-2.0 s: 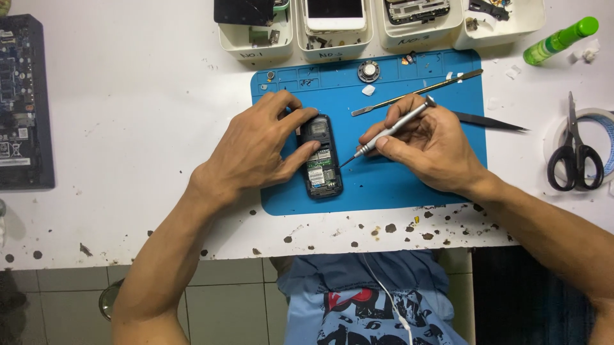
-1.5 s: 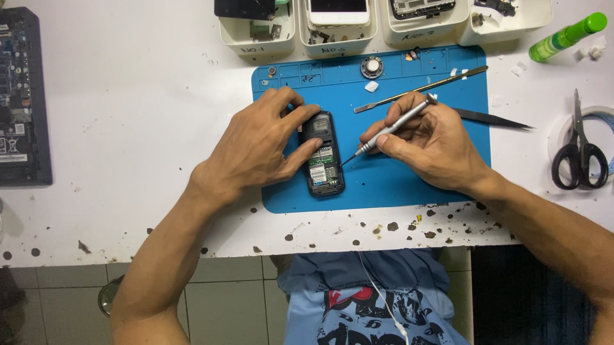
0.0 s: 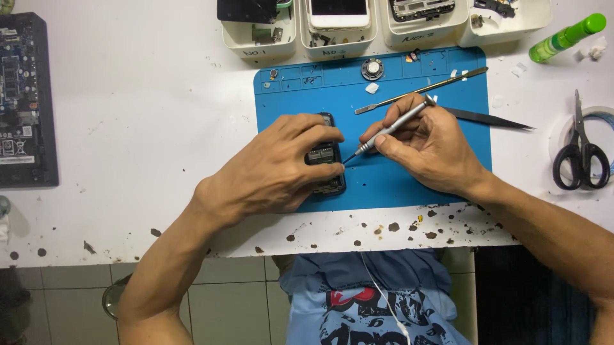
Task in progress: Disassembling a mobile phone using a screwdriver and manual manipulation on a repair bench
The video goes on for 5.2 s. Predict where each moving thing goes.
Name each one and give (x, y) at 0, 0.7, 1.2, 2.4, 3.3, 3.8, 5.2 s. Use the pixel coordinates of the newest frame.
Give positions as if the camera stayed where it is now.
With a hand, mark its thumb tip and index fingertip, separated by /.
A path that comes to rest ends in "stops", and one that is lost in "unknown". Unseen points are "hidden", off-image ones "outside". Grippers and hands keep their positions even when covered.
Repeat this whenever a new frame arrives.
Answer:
silver precision screwdriver: (389, 130) (389, 134) (391, 137) (391, 137) (355, 165) (347, 161) (352, 162)
left hand: (327, 175)/(342, 168) (319, 168)/(333, 161) (318, 169)/(332, 162) (317, 172)/(324, 168) (316, 165)/(334, 158) (318, 152)/(340, 121) (299, 150)/(357, 160)
right hand: (376, 139)/(387, 127) (377, 140)/(388, 127) (375, 143)/(388, 130) (376, 144)/(388, 129) (346, 181)/(339, 168) (328, 176)/(351, 165) (339, 167)/(342, 154)

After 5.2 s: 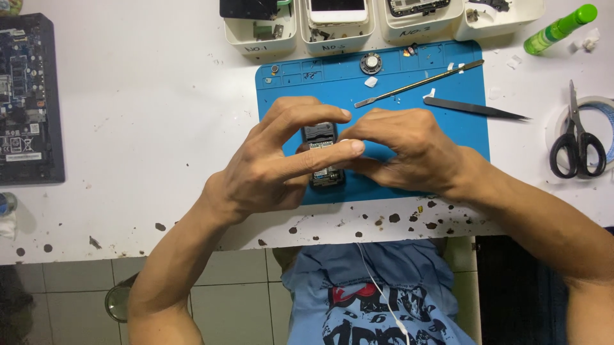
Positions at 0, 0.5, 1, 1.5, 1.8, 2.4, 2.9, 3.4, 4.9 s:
black opened mobile phone: (323, 149) (323, 148) (326, 151) (326, 150) (326, 153) (327, 153) (329, 153) (319, 123) (321, 137)
silver precision screwdriver: (351, 150) (353, 150) (351, 145) (355, 151) (352, 146) (355, 150) (409, 68) (383, 120) (440, 53)
left hand: (299, 139)/(355, 145) (303, 135)/(356, 145) (308, 143)/(358, 142) (294, 143)/(361, 145) (294, 143)/(358, 143) (292, 145)/(359, 146) (309, 161)/(341, 112) (314, 122)/(304, 90) (338, 101)/(356, 72)
right hand: (339, 157)/(342, 144) (348, 153)/(341, 147) (338, 176)/(325, 138) (333, 163)/(342, 147) (343, 177)/(324, 131) (330, 168)/(343, 152) (394, 88)/(384, 85) (357, 141)/(351, 131) (433, 64)/(429, 42)

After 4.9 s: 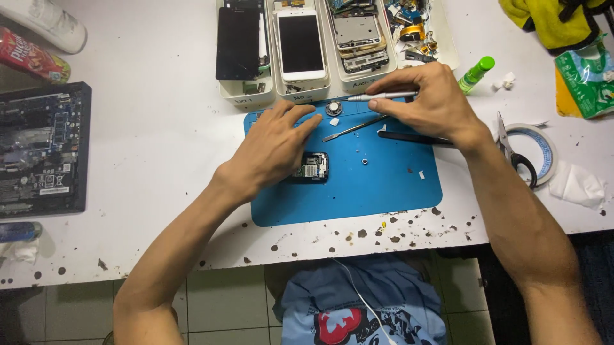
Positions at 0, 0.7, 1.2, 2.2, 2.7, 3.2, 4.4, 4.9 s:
silver precision screwdriver: (376, 97) (389, 89) (340, 120) (311, 103) (317, 97) (319, 94) (329, 178) (324, 186)
left hand: (306, 136)/(320, 114) (314, 126)/(330, 109) (275, 187)/(278, 145) (279, 182)/(277, 153) (277, 171)/(273, 142) (286, 125)/(279, 114) (279, 178)/(284, 156) (280, 179)/(284, 155)
right hand: (371, 105)/(368, 90) (377, 93)/(379, 83) (334, 122)/(330, 118) (302, 104)/(299, 99) (309, 102)/(310, 93) (314, 97)/(312, 89) (314, 179)/(312, 177) (308, 186)/(306, 182)

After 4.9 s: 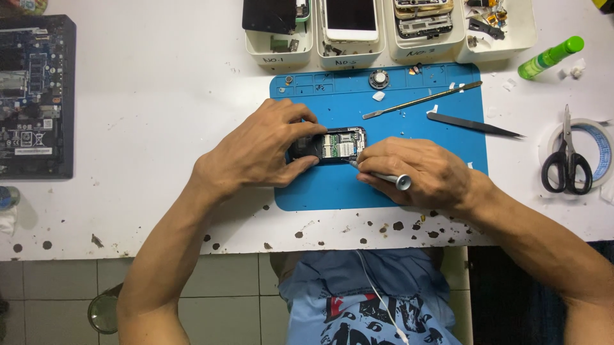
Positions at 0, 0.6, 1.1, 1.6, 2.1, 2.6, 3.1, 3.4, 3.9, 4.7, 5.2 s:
silver precision screwdriver: (381, 175) (372, 169) (388, 150) (420, 134) (425, 138) (424, 139) (389, 167) (390, 169) (387, 166) (371, 150) (367, 149)
left hand: (318, 160)/(322, 132) (317, 159)/(323, 132) (316, 159)/(323, 134) (349, 159)/(347, 144) (347, 146)/(353, 146) (348, 150)/(353, 150) (315, 161)/(328, 140) stops
right hand: (360, 174)/(358, 169) (353, 167)/(348, 160) (366, 155)/(367, 149) (407, 136)/(409, 130) (414, 140)/(416, 135) (413, 140)/(414, 138) (369, 171)/(371, 167) (367, 169)/(368, 167) (365, 167)/(363, 164) (359, 158)/(352, 152) (352, 156)/(347, 151)

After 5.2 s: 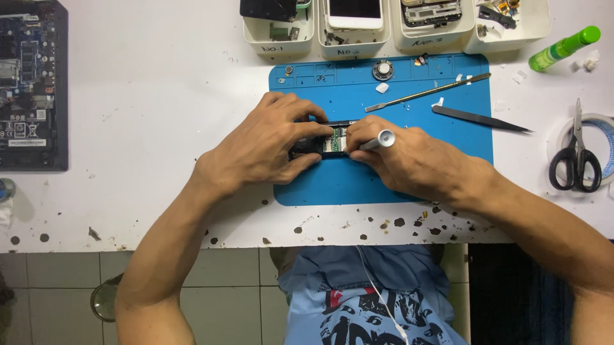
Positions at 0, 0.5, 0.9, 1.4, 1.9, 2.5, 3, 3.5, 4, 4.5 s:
black opened mobile phone: (328, 139) (330, 140) (328, 140) (332, 139) (333, 141) (330, 139) (334, 138) (343, 139) stops
silver precision screwdriver: (370, 144) (358, 148) (366, 152) (366, 149) (371, 131) (370, 149) (392, 102) (399, 100) (403, 97) (439, 156)
left hand: (318, 157)/(329, 135) (317, 156)/(331, 134) (335, 148)/(365, 142) (316, 135)/(371, 146) (317, 144)/(353, 108) (317, 159)/(324, 128) (326, 159)/(332, 134) (348, 154)/(351, 139) (349, 148)/(353, 140) (339, 130)/(353, 136)
right hand: (354, 151)/(350, 146) (345, 155)/(342, 147) (342, 160)/(346, 149) (353, 162)/(343, 151) (352, 154)/(354, 134) (357, 173)/(356, 154) (371, 123)/(380, 102) (390, 105)/(393, 91) (390, 104)/(396, 89) (413, 165)/(422, 158)

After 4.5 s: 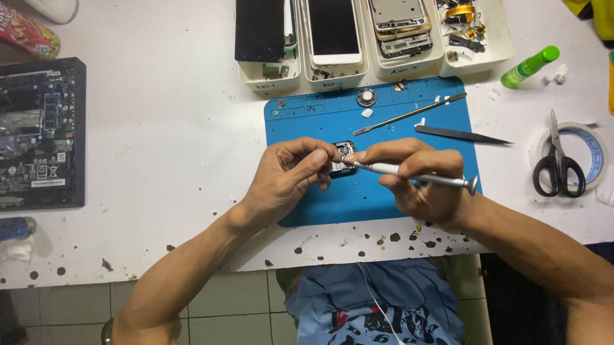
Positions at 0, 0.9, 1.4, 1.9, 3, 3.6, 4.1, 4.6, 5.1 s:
black opened mobile phone: (331, 161) (331, 161) (318, 163) (320, 162) (320, 163) (320, 163) (320, 164) (322, 164) (325, 161)
silver precision screwdriver: (411, 173) (409, 174) (396, 177) (370, 190) (358, 196) (343, 195) (343, 200) (351, 172) (364, 147)
left hand: (324, 156)/(337, 160) (328, 155)/(340, 150) (313, 173)/(322, 142) (311, 179)/(316, 151) (311, 180)/(316, 150) (313, 180)/(316, 151) (311, 180)/(315, 150) (318, 182)/(326, 178) (317, 181)/(323, 176)
right hand: (389, 184)/(397, 177) (384, 178)/(399, 172) (364, 183)/(376, 174) (349, 189)/(354, 189) (345, 189)/(336, 190) (342, 188)/(323, 184) (343, 192)/(318, 186) (338, 182)/(340, 171) (346, 165)/(346, 154)

